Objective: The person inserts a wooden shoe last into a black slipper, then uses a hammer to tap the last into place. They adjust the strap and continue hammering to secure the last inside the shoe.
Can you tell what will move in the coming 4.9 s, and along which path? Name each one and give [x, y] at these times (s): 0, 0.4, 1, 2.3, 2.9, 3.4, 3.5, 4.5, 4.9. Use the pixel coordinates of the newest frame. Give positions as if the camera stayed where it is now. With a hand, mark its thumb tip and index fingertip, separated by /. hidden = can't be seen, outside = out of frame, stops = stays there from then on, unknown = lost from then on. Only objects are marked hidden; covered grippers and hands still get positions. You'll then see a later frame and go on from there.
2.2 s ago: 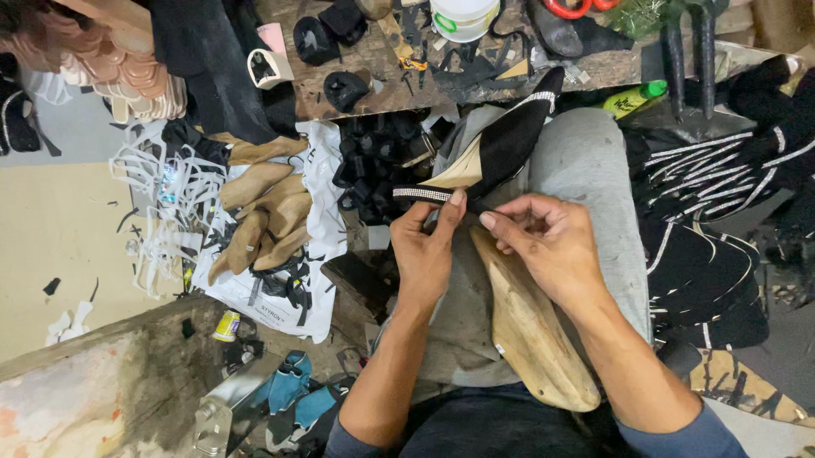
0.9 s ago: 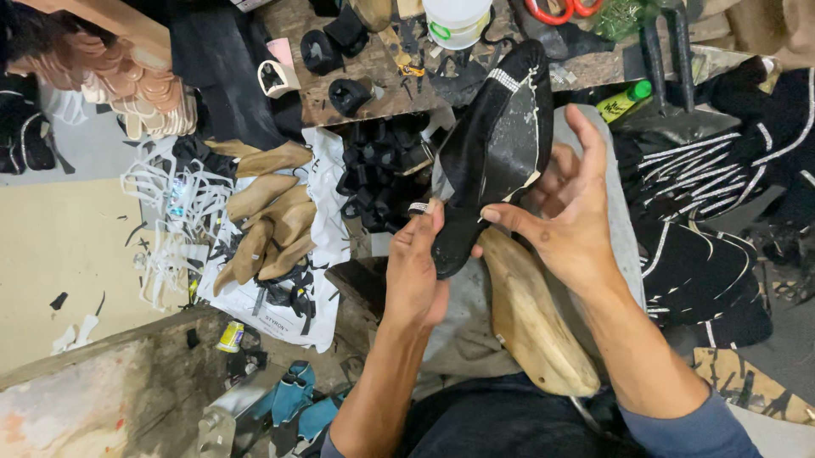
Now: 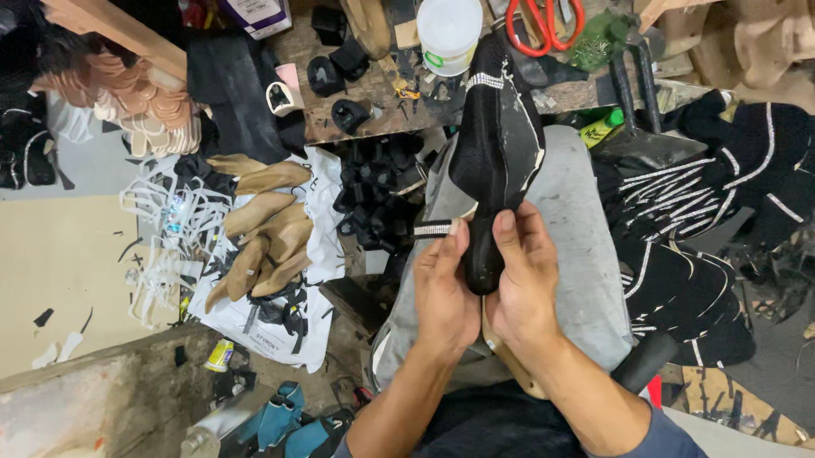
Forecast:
black slipper with rhinestone strap: [492, 163] [490, 160] [517, 161] [434, 193] [430, 180] [427, 160] [429, 159] [392, 186] [397, 188]
left hand: [449, 232]/[473, 225] [461, 233]/[479, 235] [417, 266]/[437, 264] [391, 190]/[471, 201] [372, 176]/[454, 163] [396, 202]/[449, 170] [394, 194]/[443, 165] [397, 218]/[404, 190] [357, 217]/[415, 182]
right hand: [507, 214]/[501, 197] [514, 210]/[504, 204] [550, 210]/[504, 236] [437, 327]/[469, 335] [466, 259]/[453, 264] [475, 242]/[456, 257] [479, 239]/[458, 261] [465, 317]/[482, 270] [466, 299]/[481, 281]

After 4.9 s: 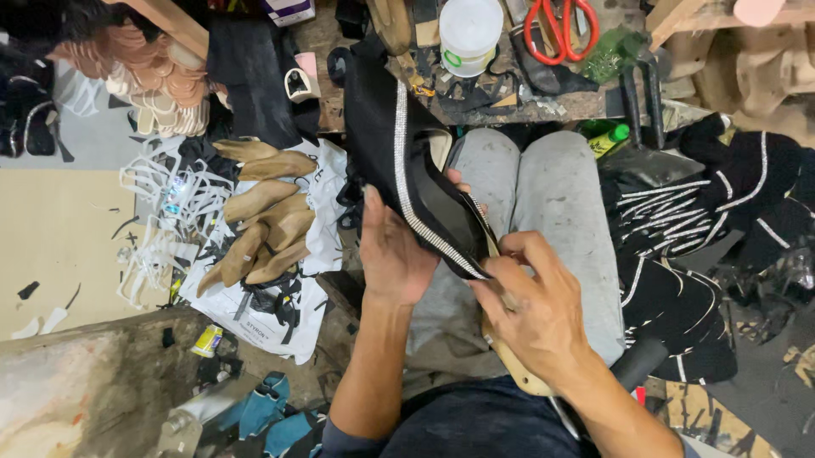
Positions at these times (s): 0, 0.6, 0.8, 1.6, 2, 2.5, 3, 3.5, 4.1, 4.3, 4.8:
black slipper with rhinestone strap: [414, 172] [430, 161] [433, 167] [451, 152] [425, 192] [444, 157] [447, 153] [440, 144] [442, 149] stops
left hand: [374, 197]/[431, 169] [354, 173]/[464, 165] [363, 169]/[463, 159] [434, 226]/[435, 211] [443, 225]/[439, 232] [443, 201]/[434, 198] [448, 196]/[437, 192] [441, 194]/[428, 188] [442, 196]/[432, 191] [443, 198]/[434, 192] [436, 200]/[429, 197]
right hand: [472, 285]/[488, 267] [468, 286]/[492, 216] [465, 274]/[467, 257] [490, 255]/[499, 235] [465, 262]/[462, 234] [468, 196]/[474, 162] [464, 174]/[468, 153] [464, 169]/[466, 163] [462, 175]/[470, 170] [457, 173]/[466, 171] [458, 177]/[464, 176]

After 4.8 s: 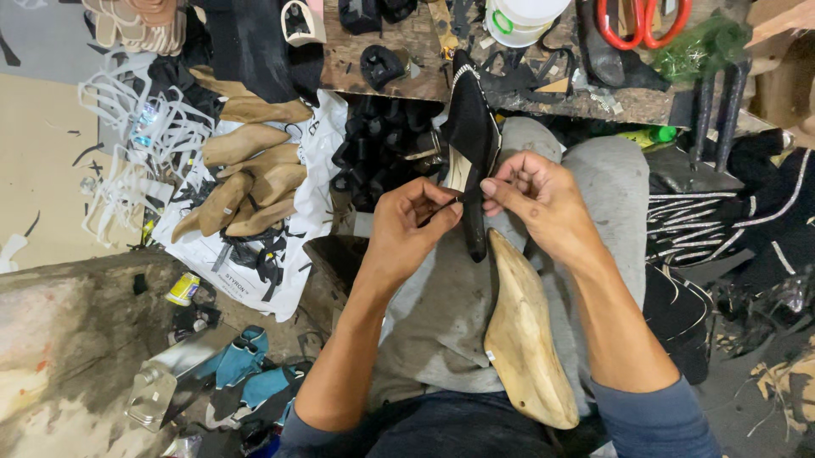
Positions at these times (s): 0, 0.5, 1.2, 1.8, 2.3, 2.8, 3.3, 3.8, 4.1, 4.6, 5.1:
black slipper with rhinestone strap: [471, 150] [453, 153] [455, 167] [467, 183] [463, 199] [445, 210] [448, 212] [471, 197] [479, 195] [472, 211] [445, 193]
left hand: [459, 209]/[451, 204] [463, 195]/[460, 200] [450, 231]/[440, 201] [465, 258]/[456, 223] [466, 270]/[465, 229] [357, 216]/[491, 216] [365, 223]/[484, 220] [431, 299]/[494, 251] [429, 299]/[494, 233] [397, 267]/[484, 234] [382, 190]/[484, 219]
right hand: [489, 185]/[496, 183] [482, 183]/[493, 180] [469, 207]/[482, 195] [492, 229]/[532, 131] [492, 316]/[512, 238] [491, 327]/[479, 285] [516, 306]/[518, 296] [497, 310]/[515, 300] [489, 321]/[514, 299] [466, 397]/[489, 390] [469, 376]/[486, 365]

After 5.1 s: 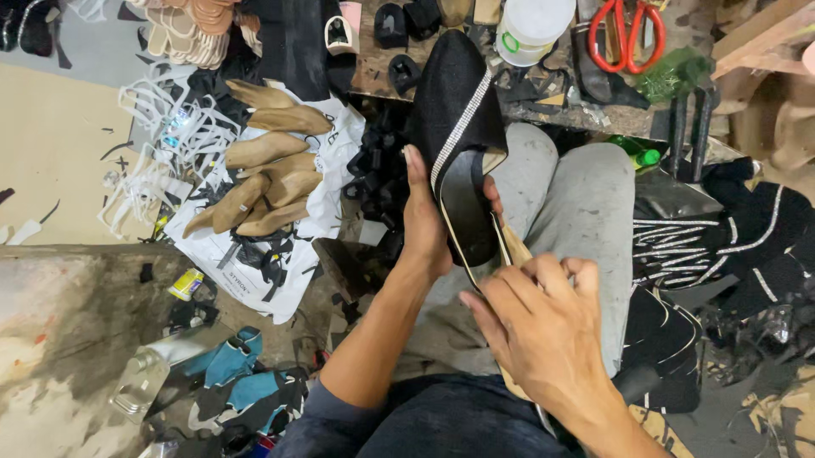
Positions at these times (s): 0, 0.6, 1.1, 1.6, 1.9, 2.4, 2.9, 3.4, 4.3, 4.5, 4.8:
black slipper with rhinestone strap: [458, 150] [434, 147] [439, 148] [448, 140] [451, 125] [465, 144] [592, 77] [564, 130] [483, 413] [485, 395] [502, 375]
left hand: [405, 152]/[488, 185] [384, 141]/[447, 131] [386, 138]/[453, 126] [378, 146]/[472, 159] [380, 144]/[475, 141] [394, 157]/[469, 140] [512, 222]/[520, 191] [482, 190]/[532, 176] [484, 388]/[503, 370] [489, 342]/[510, 335] [508, 348]/[525, 313]
right hand: [470, 302]/[485, 290] outside unknown

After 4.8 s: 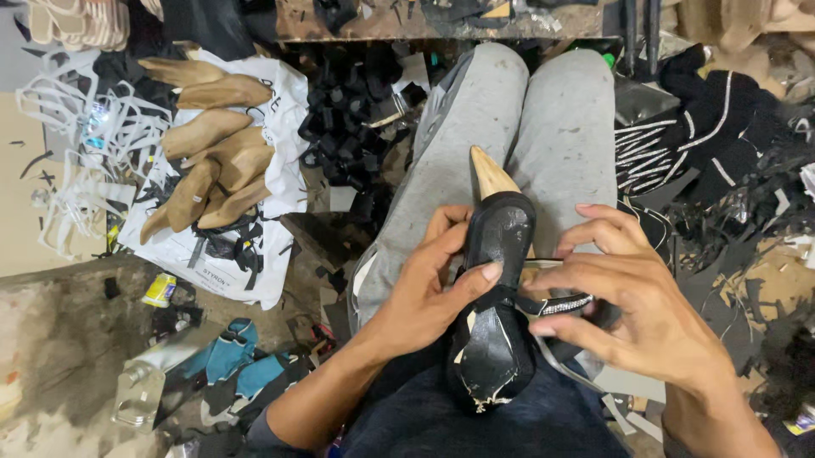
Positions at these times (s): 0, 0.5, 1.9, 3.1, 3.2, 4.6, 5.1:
black slipper with rhinestone strap: [493, 300] [492, 292] [559, 97] [479, 48] [481, 49] [511, 71] [550, 77]
black-handled hammer: [606, 314] [606, 314] [606, 314] [608, 321] [610, 317] [640, 233] [640, 233]
left hand: [495, 273]/[505, 234] [500, 303]/[495, 235] [427, 153]/[433, 102] [471, 109]/[478, 84] [476, 112]/[481, 90] [505, 148]/[513, 115] [509, 185]/[543, 119]
right hand: [546, 317]/[542, 287] [529, 303]/[531, 299] [595, 151]/[614, 111] [592, 346]/[581, 343] [617, 350]/[605, 332] [622, 196]/[567, 184] [600, 192]/[595, 139]

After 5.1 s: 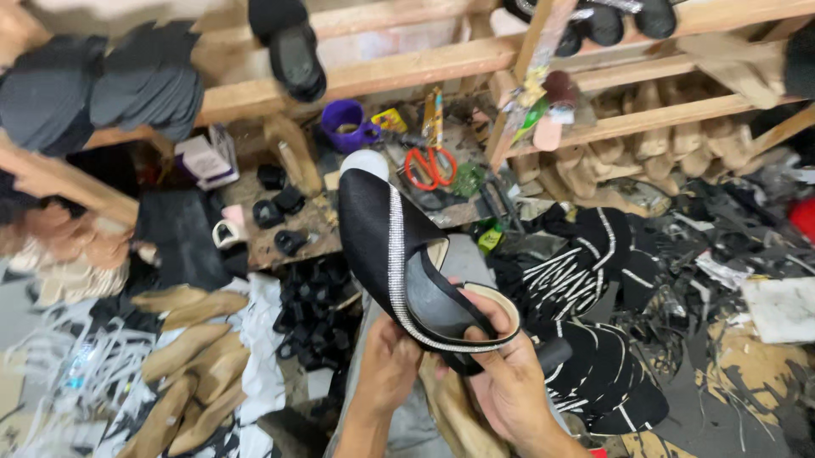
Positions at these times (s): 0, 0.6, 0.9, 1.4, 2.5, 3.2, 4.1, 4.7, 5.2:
black slipper with rhinestone strap: [418, 274] [394, 267] [389, 269] [381, 274] [651, 110] outside outside stops
wooden shoe last: [456, 413] [456, 413] [456, 413] [456, 413] [456, 413] [423, 321] [465, 347] outside outside
left hand: [404, 351]/[426, 296] [365, 297]/[404, 267] [341, 291]/[402, 260] [323, 262]/[389, 248] [377, 297]/[363, 272] [385, 302]/[380, 283] [400, 308]/[405, 300] [408, 337]/[413, 328] [411, 340]/[417, 332]
right hand: [475, 339]/[466, 301] [451, 335]/[420, 346] [433, 337]/[413, 344] [413, 372]/[432, 327] [665, 185]/[644, 180] outside [469, 335]/[465, 330] [480, 386]/[479, 380] [488, 388]/[490, 383]

